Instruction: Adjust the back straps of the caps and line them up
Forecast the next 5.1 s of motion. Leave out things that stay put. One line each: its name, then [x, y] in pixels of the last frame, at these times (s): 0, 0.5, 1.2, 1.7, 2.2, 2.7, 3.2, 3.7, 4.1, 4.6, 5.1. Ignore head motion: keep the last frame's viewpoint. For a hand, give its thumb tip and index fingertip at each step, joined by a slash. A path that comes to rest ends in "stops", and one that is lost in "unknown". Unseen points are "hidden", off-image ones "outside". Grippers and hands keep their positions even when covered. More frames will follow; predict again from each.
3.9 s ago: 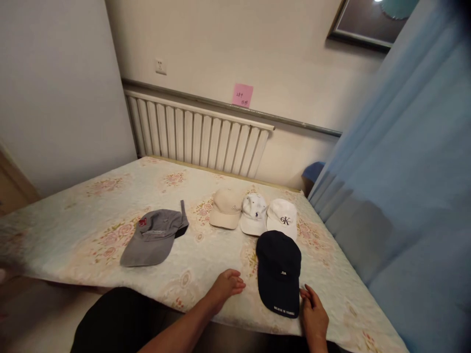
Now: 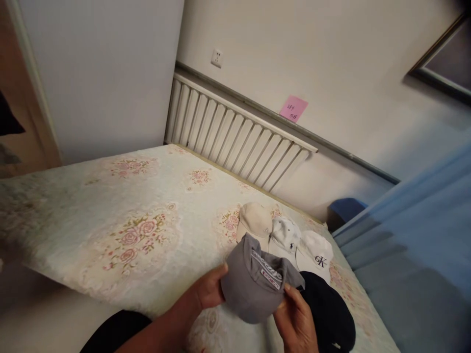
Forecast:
gray baseball cap: [258, 278] [253, 305] [244, 307] [246, 310] [250, 312] [250, 313] [250, 309] [256, 298] [259, 296] [256, 296] [254, 290]
left hand: [230, 267]/[246, 267] [231, 267]/[245, 269] [230, 259]/[240, 258] [231, 262]/[240, 257] [234, 268]/[243, 262] [230, 271]/[241, 273] [228, 277]/[240, 272] [224, 262]/[239, 269] [224, 250]/[241, 261] [231, 267]/[240, 251] [223, 252]/[235, 248]
right hand: [281, 291]/[280, 282] [281, 317]/[282, 320] [278, 314]/[274, 303] [277, 320]/[277, 305] [284, 336]/[287, 322] [284, 330]/[281, 308] [284, 326]/[287, 310] [301, 274]/[287, 270] [288, 285]/[288, 266] [286, 275]/[281, 259] [279, 251]/[273, 243]

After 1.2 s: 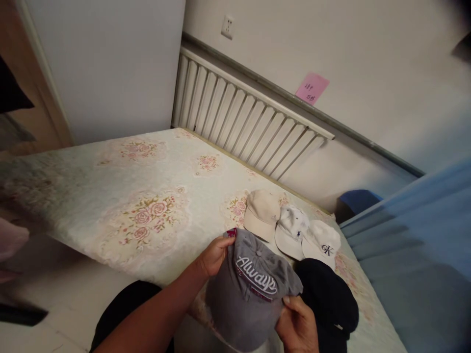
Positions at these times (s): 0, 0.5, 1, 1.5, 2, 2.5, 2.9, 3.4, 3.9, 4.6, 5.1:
gray baseball cap: [252, 286] [253, 289] [257, 291] [257, 292] [258, 289] [265, 279] [267, 278] [265, 278] [264, 272] [259, 262] [255, 284]
left hand: [238, 242]/[248, 241] [239, 244]/[247, 240] [242, 250]/[250, 245] [237, 253]/[248, 256] [236, 258]/[247, 254] [233, 244]/[247, 251] [232, 232]/[249, 244] [239, 249]/[248, 235] [231, 235]/[243, 231] [238, 240]/[243, 246] [246, 261]/[248, 259]
right hand: [284, 294]/[279, 284] [283, 300]/[283, 286] [288, 314]/[292, 303] [289, 309]/[287, 289] [290, 305]/[293, 292] [310, 260]/[296, 255] [297, 269]/[296, 251] [296, 260]/[290, 245] [290, 236]/[283, 229] [278, 236]/[278, 239] [266, 266]/[263, 263]

